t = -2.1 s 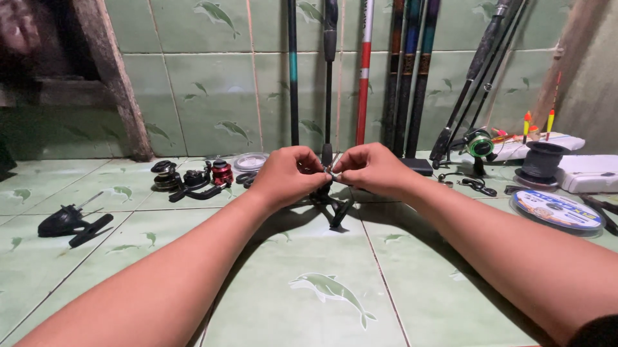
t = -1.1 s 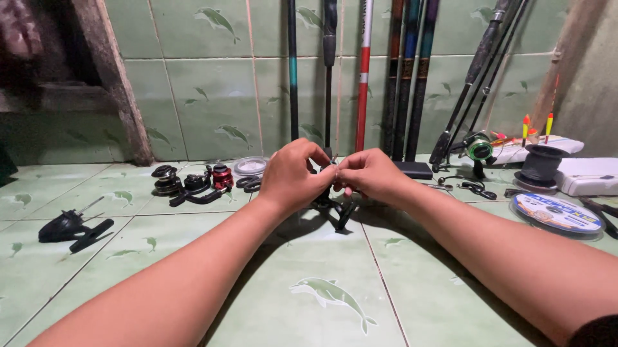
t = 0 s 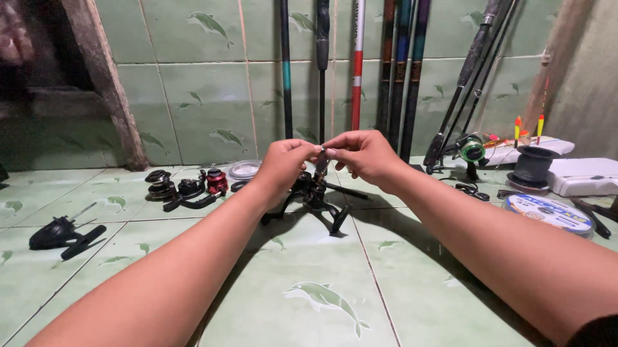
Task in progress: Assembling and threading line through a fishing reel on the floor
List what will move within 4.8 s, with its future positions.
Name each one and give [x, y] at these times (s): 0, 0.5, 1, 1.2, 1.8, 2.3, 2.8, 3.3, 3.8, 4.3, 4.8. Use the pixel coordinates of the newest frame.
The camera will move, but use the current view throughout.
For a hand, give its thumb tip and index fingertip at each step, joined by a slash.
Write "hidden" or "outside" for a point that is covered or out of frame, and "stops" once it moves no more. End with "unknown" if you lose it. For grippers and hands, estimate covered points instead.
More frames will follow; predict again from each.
slim black screwdriver: [347, 192] [347, 192] [347, 192] [347, 192] [347, 192] [345, 154] [342, 146] [341, 146] [345, 146] [347, 167] [355, 198]
left hand: [320, 149]/[322, 152] [301, 136]/[300, 137] [292, 168]/[293, 168] [294, 164]/[296, 165] [306, 170]/[311, 170] [320, 185]/[320, 178] [320, 188]/[321, 179] [321, 188]/[322, 179] [321, 165]/[321, 174] [312, 166]/[315, 161] [303, 168]/[306, 162]
right hand: [329, 155]/[326, 147] [311, 138]/[308, 135] [301, 172]/[301, 168] [311, 161]/[310, 157] [335, 178]/[332, 172] [342, 152]/[347, 155] [338, 146]/[343, 139] [340, 149]/[348, 113] [342, 146]/[356, 121] [345, 151]/[359, 118] [334, 158]/[331, 160]

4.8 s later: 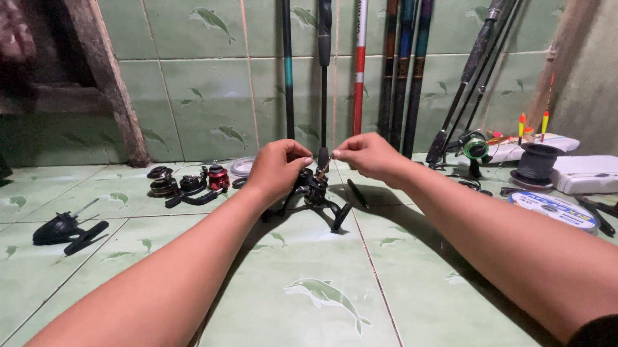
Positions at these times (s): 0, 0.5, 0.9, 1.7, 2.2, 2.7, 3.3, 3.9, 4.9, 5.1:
black reel rotor: [304, 178] [304, 178] [304, 178] [304, 178] [304, 178] [304, 178] [304, 178] [299, 178] [327, 176] [328, 176]
left hand: [307, 165]/[310, 159] [296, 153]/[296, 148] [294, 169]/[296, 167] [305, 172]/[317, 171] [315, 178]/[321, 176] [318, 169]/[323, 166] [316, 136]/[317, 137] [304, 163]/[299, 167] [309, 168]/[311, 165] [309, 165]/[312, 160]
right hand: [338, 155]/[335, 157] [307, 147]/[310, 148] [306, 160]/[310, 167] [351, 190]/[357, 187] [337, 187]/[336, 186] [340, 173]/[337, 173] [331, 136]/[332, 139] [311, 164]/[316, 165] [341, 171]/[344, 171] [358, 187]/[367, 185]

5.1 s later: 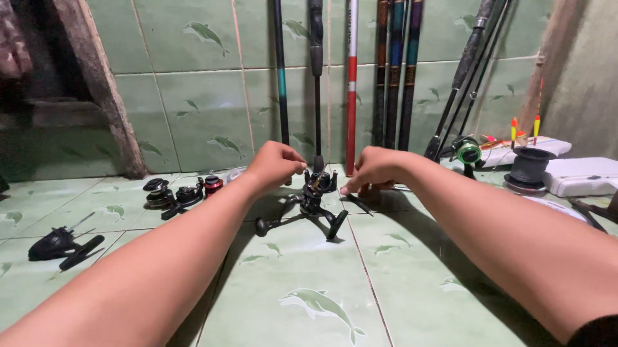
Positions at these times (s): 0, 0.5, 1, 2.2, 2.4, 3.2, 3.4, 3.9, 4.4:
slim black screwdriver: [357, 202] [353, 190] [341, 164] [332, 159] stops
left hand: [302, 171]/[305, 166] [313, 184]/[321, 178] [310, 193]/[316, 181] [321, 200]/[318, 177] stops
right hand: [349, 192]/[358, 190] [350, 176]/[348, 176] [344, 159]/[350, 144] [334, 141]/[340, 127] [336, 141]/[341, 127] [335, 142]/[343, 125] [336, 141]/[338, 122] stops

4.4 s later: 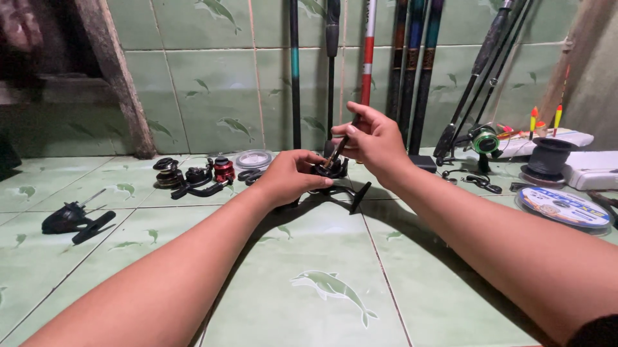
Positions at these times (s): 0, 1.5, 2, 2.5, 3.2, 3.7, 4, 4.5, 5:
right hand: [350, 127]/[351, 104] [345, 127]/[354, 102] [350, 128]/[355, 101] [350, 127]/[352, 99] [345, 136]/[351, 99] [346, 135]/[350, 100] [345, 137]/[351, 103] [353, 136]/[353, 104] [341, 158]/[356, 108]

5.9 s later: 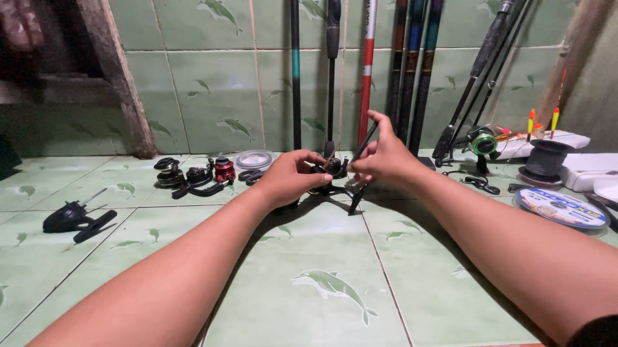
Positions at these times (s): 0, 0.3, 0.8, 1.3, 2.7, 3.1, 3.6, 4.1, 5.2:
slim black screwdriver: [363, 147] [367, 159] [373, 157] [372, 127] [343, 137] stops
right hand: [351, 171]/[370, 118] [354, 183]/[368, 142] [361, 182]/[380, 140] [357, 137]/[383, 105] [330, 153]/[339, 104] [333, 142]/[345, 107] [333, 139]/[340, 102] [334, 134]/[344, 101] [333, 132]/[342, 103]

